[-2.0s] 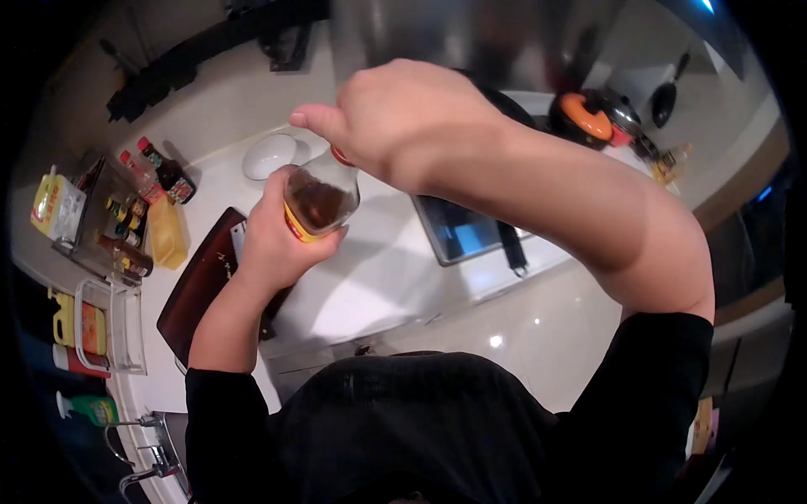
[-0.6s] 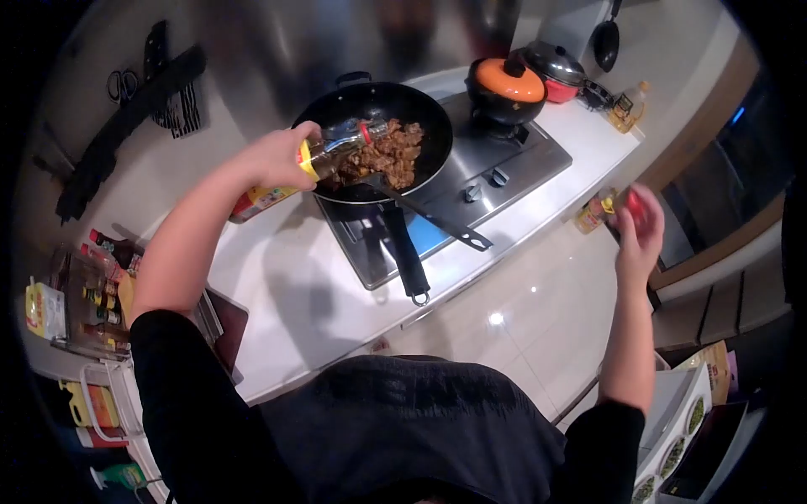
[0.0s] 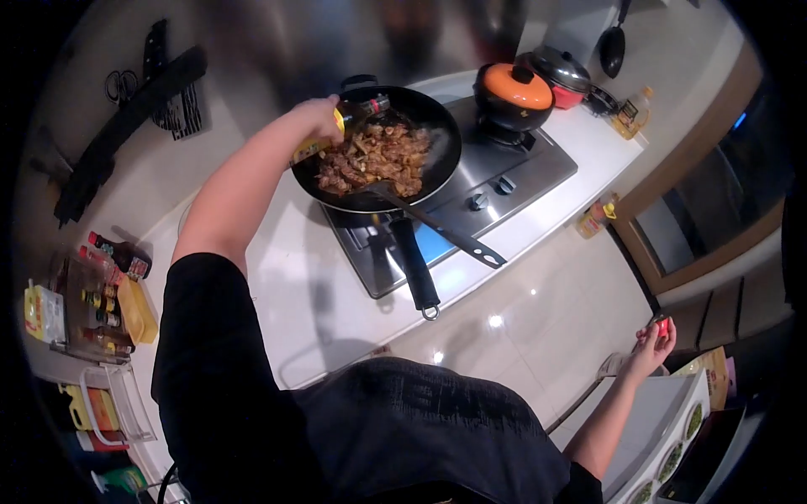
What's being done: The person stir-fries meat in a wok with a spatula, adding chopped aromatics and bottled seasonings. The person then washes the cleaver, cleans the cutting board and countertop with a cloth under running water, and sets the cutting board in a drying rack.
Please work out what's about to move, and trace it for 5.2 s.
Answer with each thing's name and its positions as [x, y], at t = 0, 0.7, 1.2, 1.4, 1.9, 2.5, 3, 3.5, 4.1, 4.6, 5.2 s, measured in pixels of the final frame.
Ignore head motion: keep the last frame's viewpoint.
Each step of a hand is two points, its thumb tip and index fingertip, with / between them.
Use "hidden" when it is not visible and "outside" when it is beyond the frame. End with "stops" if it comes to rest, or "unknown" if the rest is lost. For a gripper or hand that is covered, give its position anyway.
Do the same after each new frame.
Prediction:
glass bottle with yellow label: [330, 129] [254, 202] [268, 204] [226, 231] [139, 390] [123, 362] [118, 244] [127, 233] [136, 244] stops
red bottle cap: [662, 326] [657, 301] [647, 277] [604, 237] [230, 225] [200, 260] [105, 217] stops
black wok: [377, 147] [377, 147] [377, 147] [377, 147] [377, 147] [377, 147] [377, 147] [377, 147] [374, 156] [373, 157] [366, 161]
metal spatula: [431, 223] [431, 223] [431, 223] [431, 223] [431, 223] [431, 223] [431, 223] [443, 223] [416, 164] [441, 145] [416, 116]
left hand: [334, 142]/[333, 101] [259, 212]/[258, 165] [293, 171]/[262, 129] [263, 186]/[224, 136] [187, 388]/[153, 326] [153, 358]/[140, 313] [137, 231]/[119, 233] [139, 228]/[122, 235] [409, 260]/[428, 265] [418, 262]/[424, 271] [419, 255]/[420, 262]
right hand: [659, 326]/[669, 319] [651, 294]/[660, 285] [641, 288]/[653, 265] [610, 318]/[628, 268] [121, 357]/[98, 364] [121, 327]/[120, 314] [144, 195]/[160, 202] [544, 303]/[554, 251] [462, 155]/[450, 150] [501, 123]/[495, 123] [457, 94]/[452, 96]

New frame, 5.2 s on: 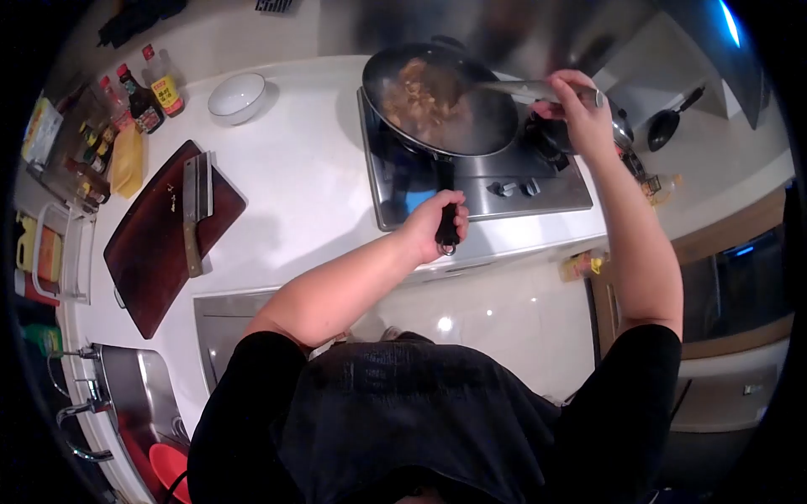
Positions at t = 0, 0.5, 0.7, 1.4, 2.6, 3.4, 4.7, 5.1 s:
metal spatula: [502, 86] [489, 142] [494, 119] [508, 72] [460, 48] [460, 46] [499, 154] [501, 191]
left hand: [460, 195]/[457, 202] [464, 196]/[458, 204] [464, 196]/[459, 204] [467, 197]/[464, 203] [478, 197]/[474, 205] [478, 196]/[475, 206] [474, 192]/[474, 205] [454, 194]/[467, 214]
right hand: [560, 79]/[552, 80] [533, 147]/[525, 145] [546, 129]/[540, 128] [530, 61]/[525, 60] [484, 24]/[477, 20] [506, 5]/[503, 14] [529, 191]/[519, 182] [535, 211]/[525, 178]

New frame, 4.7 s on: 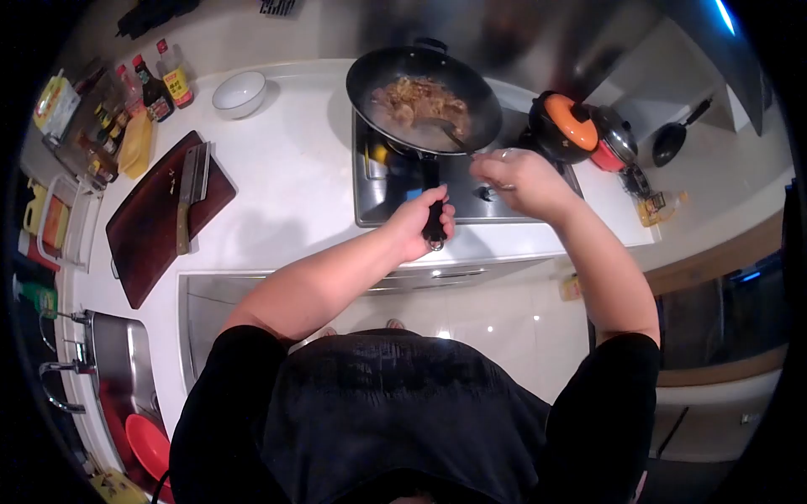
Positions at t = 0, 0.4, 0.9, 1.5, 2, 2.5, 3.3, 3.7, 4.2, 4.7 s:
black wok: [424, 101] [421, 100] [410, 90] stops
metal spatula: [464, 146] [471, 164] stops
cleaver with wooden handle: [192, 189] [192, 189] [192, 189] [190, 186] [213, 171] [133, 312] [127, 413] [129, 392] [134, 394] [127, 392]
blue cloth: hidden hidden outside outside outside outside outside [125, 399] [127, 424] [158, 416]
left hand: [443, 187]/[443, 200] [420, 188]/[433, 209] [227, 361]/[235, 356] [102, 361]/[97, 353] [76, 334]/[66, 346] [112, 358]/[104, 363] outside [119, 401]/[119, 402] [114, 408]/[116, 408] [141, 405]/[146, 408]
right hand: [493, 183]/[481, 173] [502, 207]/[489, 170] [296, 317]/[286, 305] [178, 237]/[178, 203] [200, 194]/[207, 193] [133, 325]/[139, 321] [122, 412]/[125, 410] [124, 406]/[126, 401] [128, 387]/[126, 391] [114, 378]/[111, 384]

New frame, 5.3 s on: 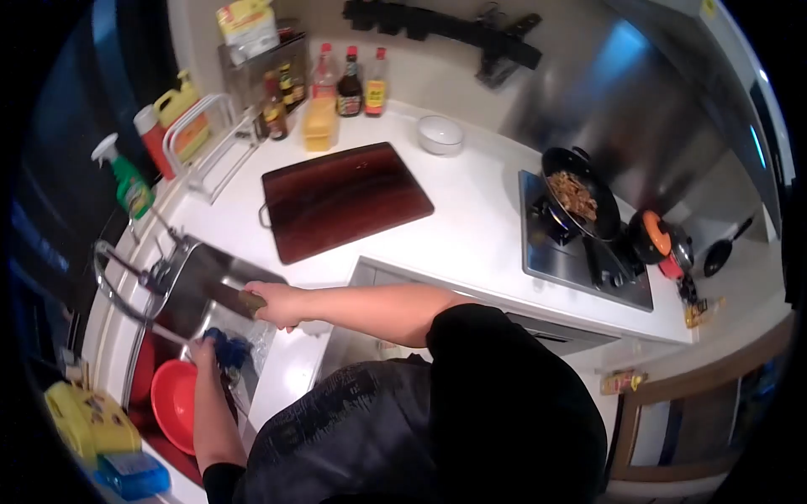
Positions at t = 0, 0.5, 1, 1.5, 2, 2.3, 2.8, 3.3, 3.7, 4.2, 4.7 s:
cleaver with wooden handle: [236, 299] [522, 34] [545, 30] outside [532, 15] [526, 27] [536, 15] [522, 31] [494, 43] stops
blue cloth: [227, 349] [219, 345] [219, 339] [215, 345] [215, 348] [216, 350] [217, 342] [216, 343] [225, 319] [192, 347] [199, 368]
left hand: [210, 337]/[205, 335] [191, 333]/[185, 331] [177, 326]/[186, 324] [177, 339]/[185, 333] [177, 344]/[184, 336] [181, 347]/[186, 340] [188, 344]/[192, 339] [186, 339]/[190, 334] [201, 320]/[201, 313] [171, 348]/[169, 349] [197, 347]/[216, 345]
right hand: [259, 313]/[244, 298] [553, 50]/[551, 36] [577, 32]/[570, 21] outside outside outside outside [533, 1]/[529, 2] [473, 3]/[472, 5] [215, 352]/[203, 333] [198, 367]/[186, 359]

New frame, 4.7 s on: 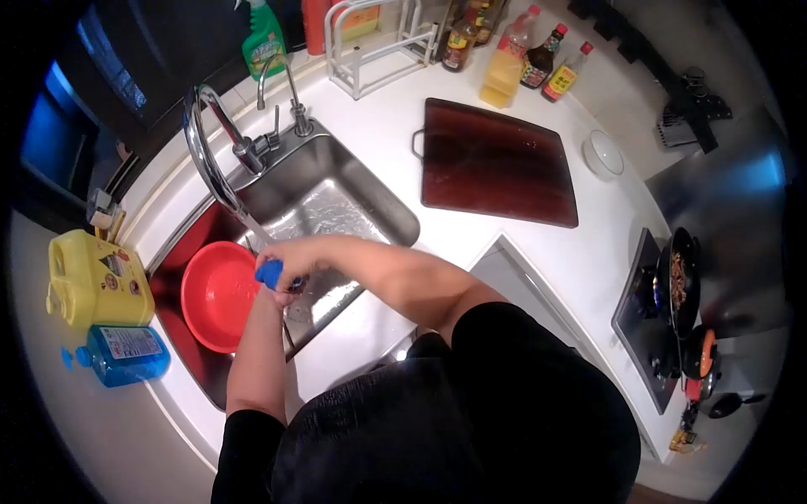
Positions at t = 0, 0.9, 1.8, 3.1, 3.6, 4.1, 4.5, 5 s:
blue cloth: [271, 273] [308, 248] [509, 168] [496, 115] [336, 138] [319, 175] [266, 254] [291, 254]
dark wooden cutting board: [497, 161] [497, 161] [488, 169] [439, 176] [444, 171] [433, 162] stops
left hand: [275, 246]/[301, 252] [324, 256]/[320, 251] [418, 201]/[410, 187] [397, 240]/[371, 206] [400, 246]/[370, 216] [399, 251]/[378, 229] [254, 250]/[276, 242] [277, 260]/[279, 238]
right hand: [276, 277]/[263, 260] [292, 212]/[297, 213] [494, 176]/[497, 170] [496, 122]/[502, 114] [355, 138]/[357, 120] [337, 179]/[329, 173] [265, 265]/[262, 256] [291, 236]/[299, 238]

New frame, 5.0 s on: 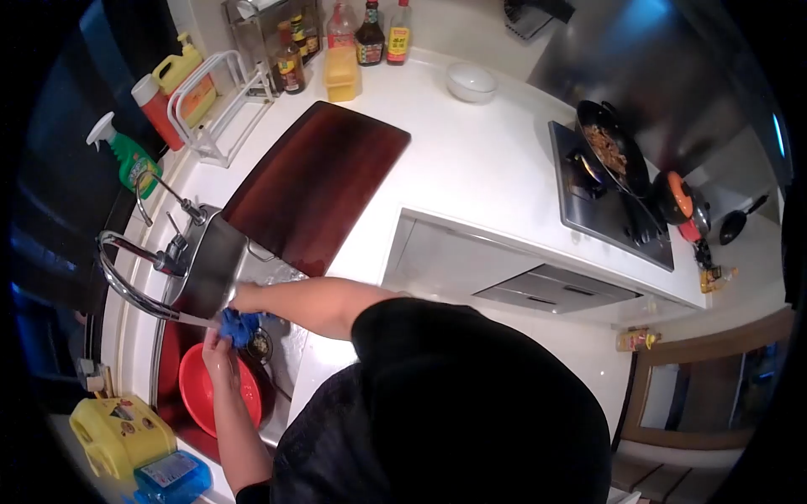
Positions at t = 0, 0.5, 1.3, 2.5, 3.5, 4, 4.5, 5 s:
blue cloth: [238, 326] [262, 319] [253, 342] [227, 326] [241, 311] [267, 310] [523, 209] [516, 157]
left hand: [229, 337]/[222, 319] [223, 324]/[231, 316] [223, 324]/[225, 314] [206, 324]/[235, 316] [249, 315]/[244, 318] [254, 334]/[267, 339] [283, 264]/[289, 272] [276, 245]/[282, 251]
right hand: [229, 312]/[239, 309] [210, 332]/[217, 321] [217, 336]/[220, 326] [192, 302]/[202, 310] [223, 300]/[225, 295] [261, 280]/[258, 276] [543, 174]/[567, 170] [519, 152]/[526, 139]

